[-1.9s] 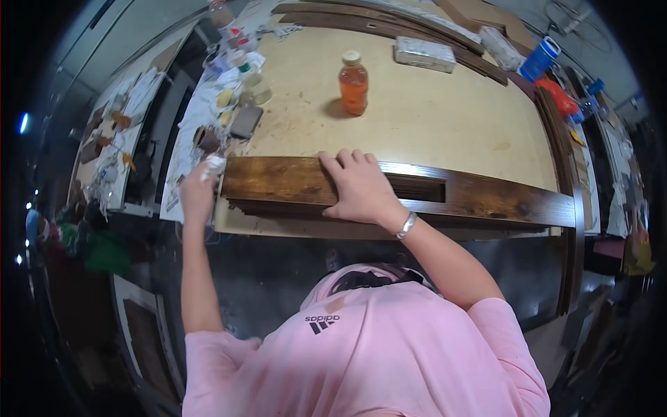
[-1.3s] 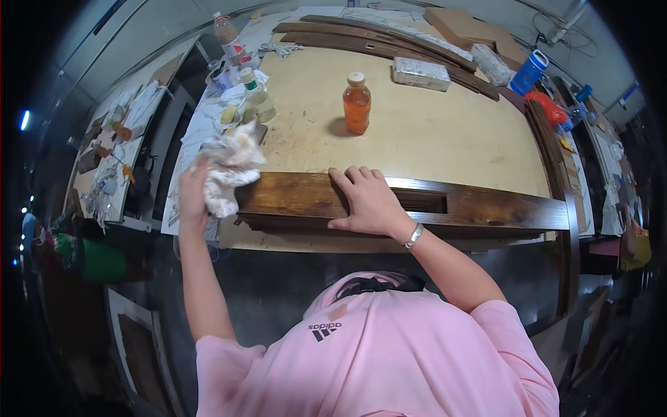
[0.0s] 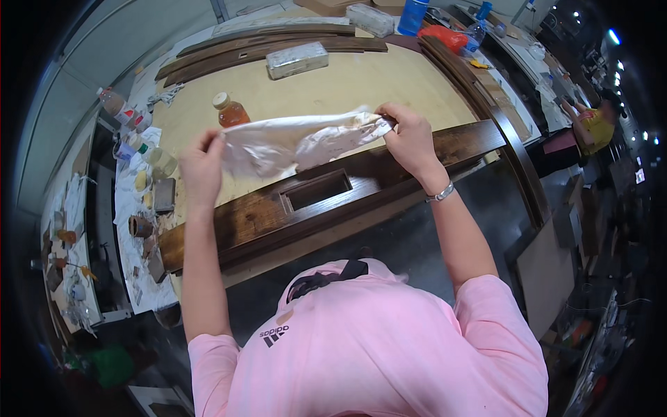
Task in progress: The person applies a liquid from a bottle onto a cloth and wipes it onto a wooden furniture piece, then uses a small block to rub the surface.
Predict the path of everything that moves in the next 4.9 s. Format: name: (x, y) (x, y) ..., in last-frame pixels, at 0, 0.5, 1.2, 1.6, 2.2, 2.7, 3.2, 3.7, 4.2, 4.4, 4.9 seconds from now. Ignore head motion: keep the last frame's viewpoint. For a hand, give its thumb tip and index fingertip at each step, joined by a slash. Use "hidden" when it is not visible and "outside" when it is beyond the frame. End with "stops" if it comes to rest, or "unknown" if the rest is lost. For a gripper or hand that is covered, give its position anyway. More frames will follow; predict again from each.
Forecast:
white stained cloth: (297, 143) (316, 199) (334, 180) (441, 141) (492, 127) (487, 126) (413, 157) (406, 153) (403, 124) (397, 131) (401, 113)
left hand: (227, 142)/(228, 138) (311, 258)/(316, 245) (323, 148)/(326, 142) (304, 177)/(301, 162) (293, 192)/(292, 176) (283, 191)/(281, 176) (302, 187)/(294, 169) (295, 185)/(292, 170) (287, 185)/(287, 170) stops
right hand: (382, 129)/(374, 117) (371, 180)/(369, 173) (342, 189)/(346, 147) (433, 144)/(435, 124) (472, 122)/(482, 120) (460, 126)/(473, 120) (383, 151)/(383, 143) (384, 142)/(389, 131) (411, 125)/(410, 119) (398, 143)/(406, 130) (410, 126)/(408, 112)

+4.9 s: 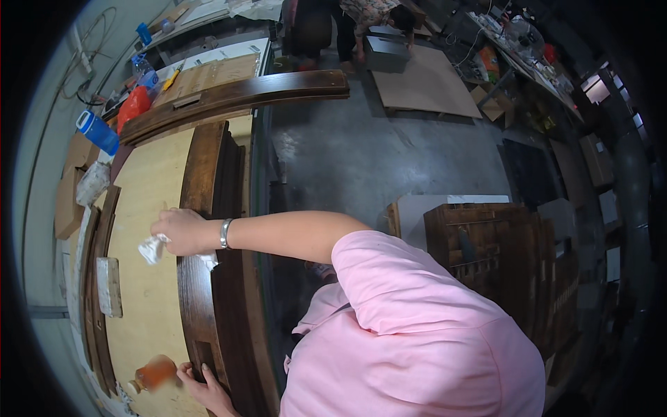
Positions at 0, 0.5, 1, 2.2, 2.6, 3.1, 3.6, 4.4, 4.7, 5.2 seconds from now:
white stained cloth: (156, 247) (169, 257) (177, 284) (187, 181) (192, 158) (187, 265) (184, 227) (180, 220) stops
right hand: (170, 241)/(157, 236) (185, 243)/(180, 243) (186, 264)/(183, 264) (192, 180)/(191, 165) (196, 154)/(195, 150) (183, 250)/(184, 244) (176, 219)/(182, 202) stops

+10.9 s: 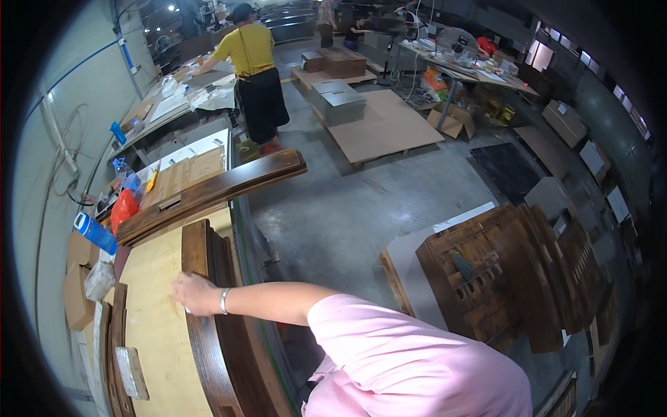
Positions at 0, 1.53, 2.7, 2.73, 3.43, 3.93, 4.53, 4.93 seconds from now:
white stained cloth: (188, 311) hidden outside outside outside outside outside outside
right hand: (187, 311)/(185, 308) (200, 342)/(201, 338) outside outside outside outside outside outside

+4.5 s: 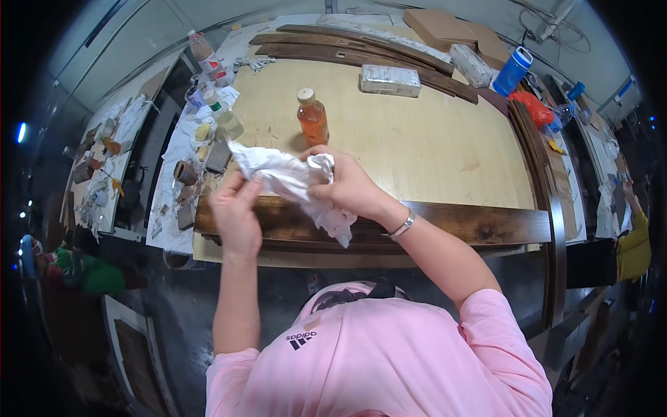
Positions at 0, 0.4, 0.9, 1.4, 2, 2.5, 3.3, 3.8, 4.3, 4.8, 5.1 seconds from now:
white stained cloth: (295, 182) (288, 176) (268, 160) (283, 180) (266, 180) (273, 178) (199, 218) (237, 239) (225, 252) (215, 262) (209, 264)
bottle of orange liquid: (313, 119) (313, 119) (313, 119) (313, 119) (301, 127) (313, 127) (305, 122) (301, 129) stops
left hand: (252, 177)/(255, 164) (203, 178)/(202, 159) (215, 155)/(216, 133) (280, 182)/(280, 167) (254, 173)/(251, 154) (261, 168)/(261, 149) (172, 221)/(169, 206) (236, 247)/(228, 218) (208, 235)/(199, 218) (184, 240)/(183, 224) (186, 232)/(186, 220)
right hand: (315, 179)/(304, 162) (356, 140)/(344, 127) (309, 151)/(310, 153) (309, 126)/(307, 124) (302, 145)/(300, 116) (320, 139)/(303, 121) (306, 135)/(308, 109) (295, 228)/(300, 194) (292, 239)/(288, 213) (312, 239)/(307, 199) (316, 235)/(308, 188)

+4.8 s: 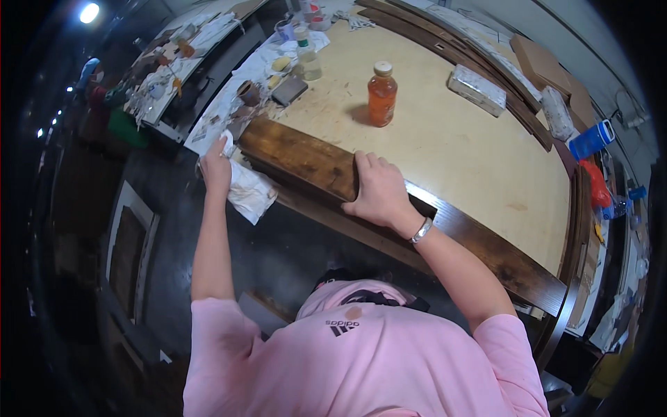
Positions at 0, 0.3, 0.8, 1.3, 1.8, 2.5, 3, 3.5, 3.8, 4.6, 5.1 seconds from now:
white stained cloth: (246, 186) (239, 186) (252, 174) (256, 163) (277, 183) (357, 216) hidden hidden hidden (444, 250) (508, 305)
left hand: (225, 153)/(231, 139) (230, 147)/(235, 136) (239, 153)/(248, 139) (251, 158)/(260, 145) (261, 158)/(274, 147) (353, 158)/(363, 136) (344, 125)/(346, 116) (490, 230)/(500, 210) (499, 237)/(503, 217) (455, 209)/(460, 186) (516, 277)/(518, 262)
right hand: (349, 204)/(362, 164) (355, 202)/(367, 154) (356, 203)/(368, 157) (358, 204)/(370, 156) (359, 198)/(372, 160) (416, 216)/(448, 178) (487, 261)/(503, 235) (485, 251)/(498, 225) (490, 256)/(503, 231) (539, 256)/(535, 251) (554, 249)/(541, 262)

